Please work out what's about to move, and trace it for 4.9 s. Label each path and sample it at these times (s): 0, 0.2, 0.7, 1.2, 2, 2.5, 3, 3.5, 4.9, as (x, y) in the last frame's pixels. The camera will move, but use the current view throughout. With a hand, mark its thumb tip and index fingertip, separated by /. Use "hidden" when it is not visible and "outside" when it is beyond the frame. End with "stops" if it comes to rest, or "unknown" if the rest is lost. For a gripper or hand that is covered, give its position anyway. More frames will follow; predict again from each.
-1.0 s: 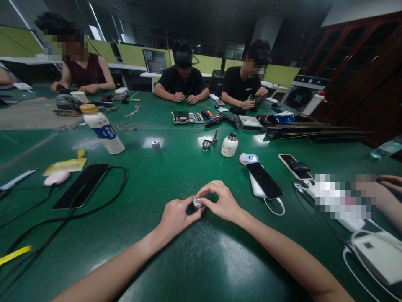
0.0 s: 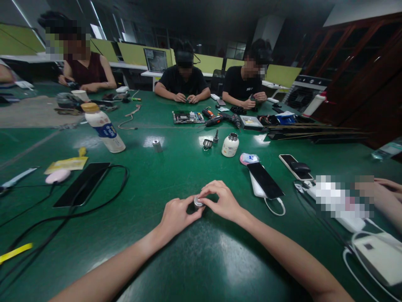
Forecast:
tiny metal ring: hidden (201, 191) (208, 180) hidden hidden hidden hidden hidden hidden
left hand: (200, 207)/(198, 202) (201, 207)/(198, 202) (201, 208)/(198, 203) (200, 207)/(199, 202) (196, 200)/(201, 196) (188, 189)/(190, 185) (186, 189)/(188, 185) (195, 200)/(201, 197) (202, 209)/(198, 195)
right hand: (198, 200)/(199, 198) (201, 192)/(203, 188) (209, 183)/(210, 181) (200, 197)/(200, 195) (199, 212)/(196, 198) (196, 213)/(196, 200) (196, 213)/(195, 199) (196, 212)/(196, 200) (210, 200)/(205, 192)

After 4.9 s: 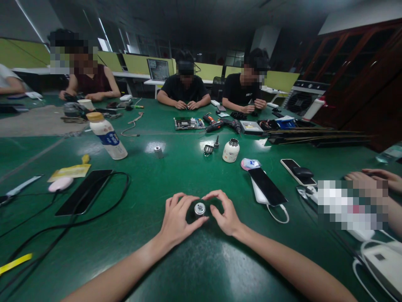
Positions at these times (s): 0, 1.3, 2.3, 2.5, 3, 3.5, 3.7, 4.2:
left hand: (204, 217)/(200, 202) (185, 195)/(186, 192) (197, 209)/(202, 207) (196, 210)/(198, 209) (191, 212)/(190, 205) (192, 203)/(188, 201) (187, 196)/(185, 198) (194, 206)/(191, 211)
right hand: (212, 208)/(206, 200) (196, 224)/(195, 207) stops

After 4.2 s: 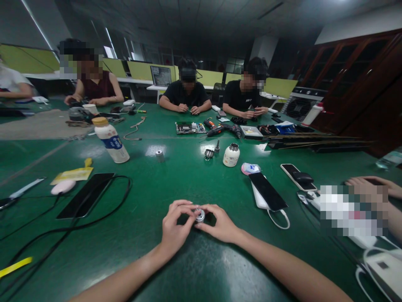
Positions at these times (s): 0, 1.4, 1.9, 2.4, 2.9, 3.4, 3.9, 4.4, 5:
left hand: (194, 210)/(192, 215) (200, 214)/(204, 213) (202, 215)/(204, 213) (202, 215)/(207, 212) (203, 208)/(203, 208) (200, 211)/(204, 205) (200, 210)/(207, 206) (194, 199)/(196, 195) (191, 199)/(194, 194)
right hand: (195, 227)/(195, 212) (198, 224)/(199, 214) (201, 224)/(200, 214) (200, 224)/(201, 215) (199, 220)/(201, 210) (200, 221)/(199, 210) stops

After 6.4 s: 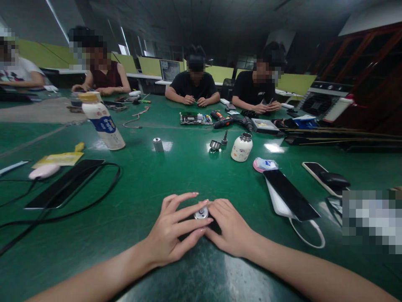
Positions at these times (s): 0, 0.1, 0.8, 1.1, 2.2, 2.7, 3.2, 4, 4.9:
left hand: (196, 225)/(211, 221) (196, 225)/(211, 221) (194, 223)/(207, 217) (197, 224)/(208, 216) (196, 215)/(198, 192) (195, 215)/(194, 191) (190, 213)/(196, 192) (194, 226)/(209, 217) (195, 224)/(212, 215)
right hand: (201, 229)/(201, 217) (201, 228)/(202, 218) (201, 229)/(199, 214) (202, 229)/(199, 214) (200, 230)/(197, 208) (200, 230)/(198, 208) (200, 230)/(198, 208) (201, 229)/(200, 214) (202, 228)/(201, 216)

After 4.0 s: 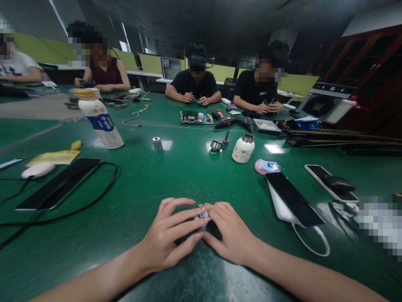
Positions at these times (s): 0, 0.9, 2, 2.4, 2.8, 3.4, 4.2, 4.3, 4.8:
tiny metal ring: hidden hidden (198, 211) (201, 216) (196, 207) (190, 196) (200, 213) stops
left hand: (194, 231)/(209, 222) (194, 229)/(212, 220) (189, 224)/(208, 211) (193, 229)/(213, 222) (189, 227)/(204, 222) (192, 221)/(200, 197) (197, 242)/(210, 213) (198, 241)/(212, 217) (195, 234)/(212, 224)

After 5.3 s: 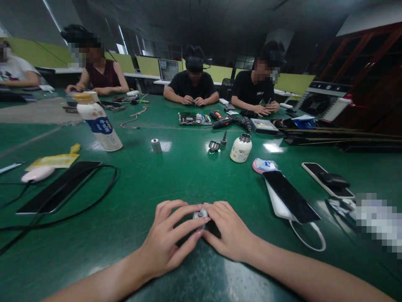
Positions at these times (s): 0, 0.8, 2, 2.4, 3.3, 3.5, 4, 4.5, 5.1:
left hand: (192, 229)/(208, 220) (192, 228)/(211, 216) (194, 208)/(197, 202) (199, 217)/(204, 210) (203, 227)/(203, 202) (204, 228)/(204, 206) (205, 230)/(204, 212) stops
right hand: (201, 232)/(199, 217) (201, 232)/(199, 219) (199, 233)/(197, 212) (200, 233)/(197, 215) (198, 218)/(191, 213) (198, 217)/(194, 216) (216, 202)/(212, 197) (208, 202)/(206, 199) (200, 212)/(198, 218)

